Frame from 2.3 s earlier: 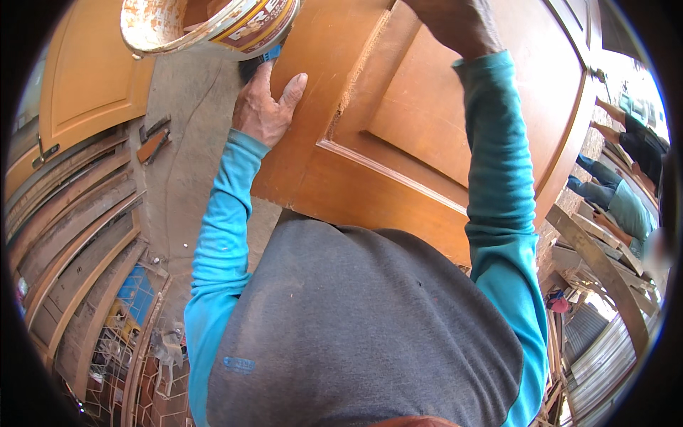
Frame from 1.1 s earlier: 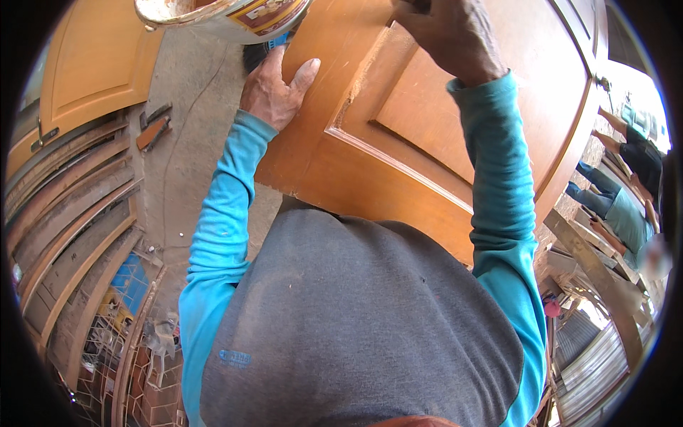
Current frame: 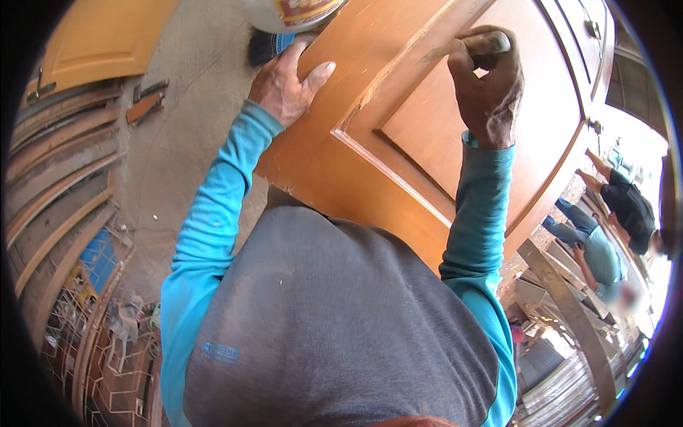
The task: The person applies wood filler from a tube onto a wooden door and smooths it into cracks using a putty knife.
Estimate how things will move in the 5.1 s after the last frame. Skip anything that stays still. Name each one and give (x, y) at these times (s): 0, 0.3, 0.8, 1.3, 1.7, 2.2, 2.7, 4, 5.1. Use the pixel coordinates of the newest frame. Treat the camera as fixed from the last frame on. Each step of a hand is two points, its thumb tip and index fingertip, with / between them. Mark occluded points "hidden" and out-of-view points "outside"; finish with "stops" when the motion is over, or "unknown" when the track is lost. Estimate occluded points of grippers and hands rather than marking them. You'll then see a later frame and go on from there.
white wood filler tub: (293, 13) (293, 13) outside outside outside hidden hidden hidden hidden
wooden-handled putty knife: (470, 46) (449, 66) (449, 112) (466, 93) (467, 108) (481, 148) (444, 178) outside outside
left hand: (333, 69)/(315, 43) (296, 55)/(281, 33) outside outside outside unknown
right hand: (449, 45)/(467, 38) (437, 64)/(451, 62) (436, 89)/(444, 82) (451, 78)/(456, 76) (465, 96)/(467, 98) (484, 134)/(471, 132) (445, 172)/(437, 171) outside outside

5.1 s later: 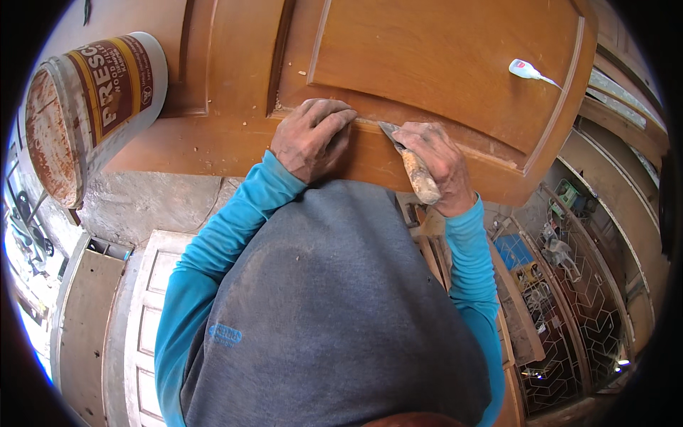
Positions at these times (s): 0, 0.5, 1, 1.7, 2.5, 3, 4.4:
wooden-handled putty knife: (410, 161) (417, 173) (429, 173) (440, 172) (443, 181) (451, 181) (453, 186)
left hand: (341, 127)/(352, 112) (339, 127)/(351, 114) (337, 128)/(352, 117) (337, 132)/(350, 120) (333, 132)/(349, 121) (331, 134)/(346, 125) (326, 140)/(342, 129)
right hand: (408, 154)/(398, 135) (415, 165)/(409, 144) (425, 169)/(421, 144) (428, 168)/(428, 145) (438, 175)/(436, 153) (444, 175)/(445, 153) (448, 180)/(446, 158)

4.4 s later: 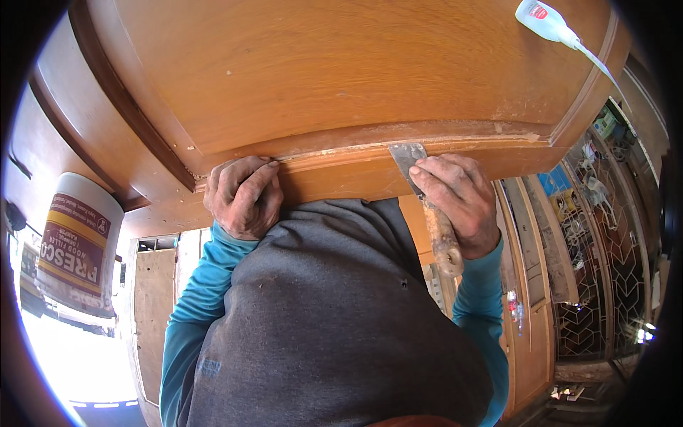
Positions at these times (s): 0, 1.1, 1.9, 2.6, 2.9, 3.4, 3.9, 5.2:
wooden-handled putty knife: (429, 206) (376, 178) (364, 171) (370, 182) (367, 171) (404, 167) (408, 170) (480, 152)
left hand: (268, 172)/(273, 165) (283, 177)/(288, 165) (297, 177)/(293, 165) (295, 176)/(290, 167) (294, 175)/(290, 167) (293, 173)/(291, 164) (294, 172)/(290, 161) (287, 169)/(285, 161)
right hand: (425, 193)/(419, 168) (354, 173)/(354, 163) (343, 181)/(340, 164) (331, 177)/(331, 164) (334, 171)/(331, 157) (370, 164)/(372, 151) (376, 166)/(378, 153) (447, 146)/(448, 135)

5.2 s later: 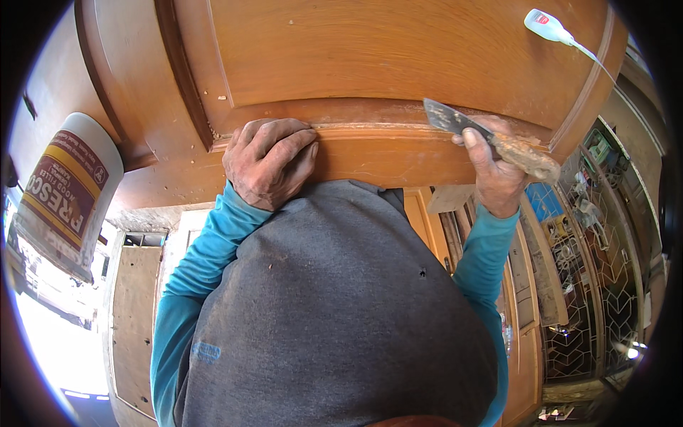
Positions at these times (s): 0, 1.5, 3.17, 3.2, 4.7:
white wood filler tub: (67, 194) (67, 194) (61, 182) (61, 184) (74, 179)
wooden-handled putty knife: (493, 140) (458, 171) (43, 261) (47, 251) (59, 255)
left hand: (308, 145)/(311, 132) (310, 145)/(310, 132) (66, 242)/(50, 218) (67, 244)/(50, 218) (67, 251)/(51, 213)
right hand: (464, 133)/(464, 125) (452, 173)/(454, 142) (52, 261)/(34, 272) (53, 254)/(38, 258) (74, 252)/(47, 260)

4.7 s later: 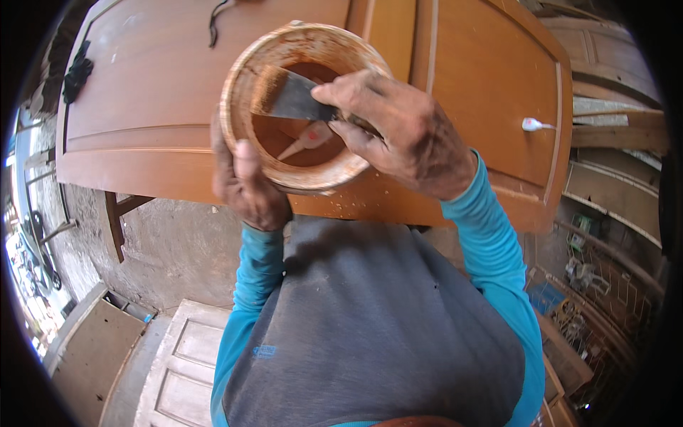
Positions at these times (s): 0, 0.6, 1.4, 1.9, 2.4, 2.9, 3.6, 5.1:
white wood filler tub: (307, 107) (226, 148) stops
wooden-handled putty knife: (326, 109) (483, 140) (469, 139) (455, 147) (464, 151) (482, 150) (464, 176) (464, 183)
left hand: (239, 143)/(230, 107) (188, 194)/(171, 185) (313, 189)/(291, 174) (309, 187)/(289, 171) (402, 174)/(395, 145) (450, 158)/(454, 150) (421, 186)/(424, 171) (417, 179)/(419, 170)
right hand: (340, 125)/(328, 91) (487, 152)/(479, 126) (471, 147)/(466, 142) (461, 151)/(446, 151) (472, 156)/(463, 147) (469, 164)/(464, 150) (456, 177)/(456, 171) (460, 178)/(451, 172)

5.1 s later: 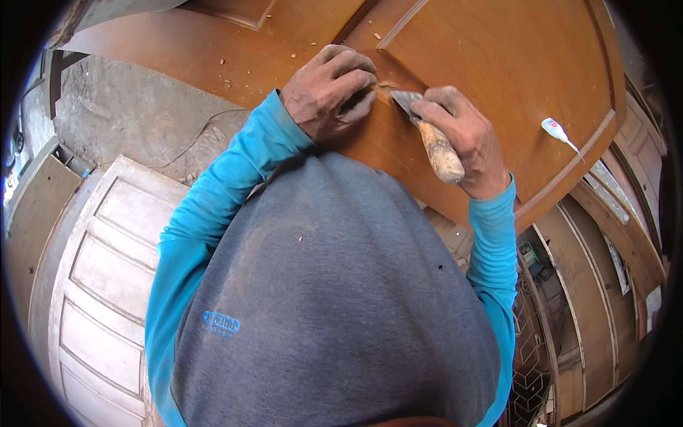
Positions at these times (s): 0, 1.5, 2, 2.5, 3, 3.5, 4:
wooden-handled putty knife: (427, 132) (459, 134) (448, 156) (458, 145) (467, 157) (474, 147) (465, 156)
right hand: (425, 124)/(416, 108) (439, 131)/(440, 120) (442, 153)/(441, 135) (443, 139)/(445, 134) (448, 152)/(448, 139) (454, 141)/(455, 131) (450, 152)/(453, 143)

